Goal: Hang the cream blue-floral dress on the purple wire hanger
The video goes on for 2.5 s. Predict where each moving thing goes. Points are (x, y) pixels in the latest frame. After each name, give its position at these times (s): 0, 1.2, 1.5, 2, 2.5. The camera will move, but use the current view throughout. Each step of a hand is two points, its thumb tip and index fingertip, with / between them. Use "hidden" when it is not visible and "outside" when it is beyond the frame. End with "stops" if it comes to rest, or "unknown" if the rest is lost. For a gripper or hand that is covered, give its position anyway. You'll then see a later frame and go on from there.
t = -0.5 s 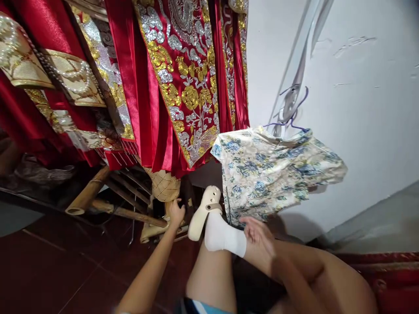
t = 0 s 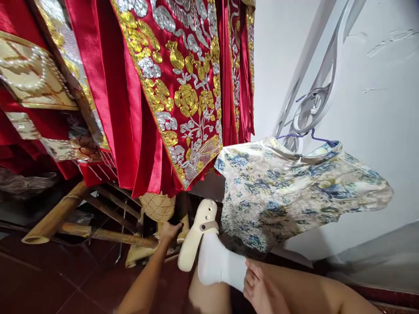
left hand: (180, 222)/(171, 219) outside/(241, 266) outside/(246, 267) outside/(247, 269) outside/(237, 266)
right hand: (259, 268)/(245, 267) (279, 283)/(259, 267) (282, 283)/(265, 273) (283, 286)/(266, 274) (276, 286)/(257, 272)

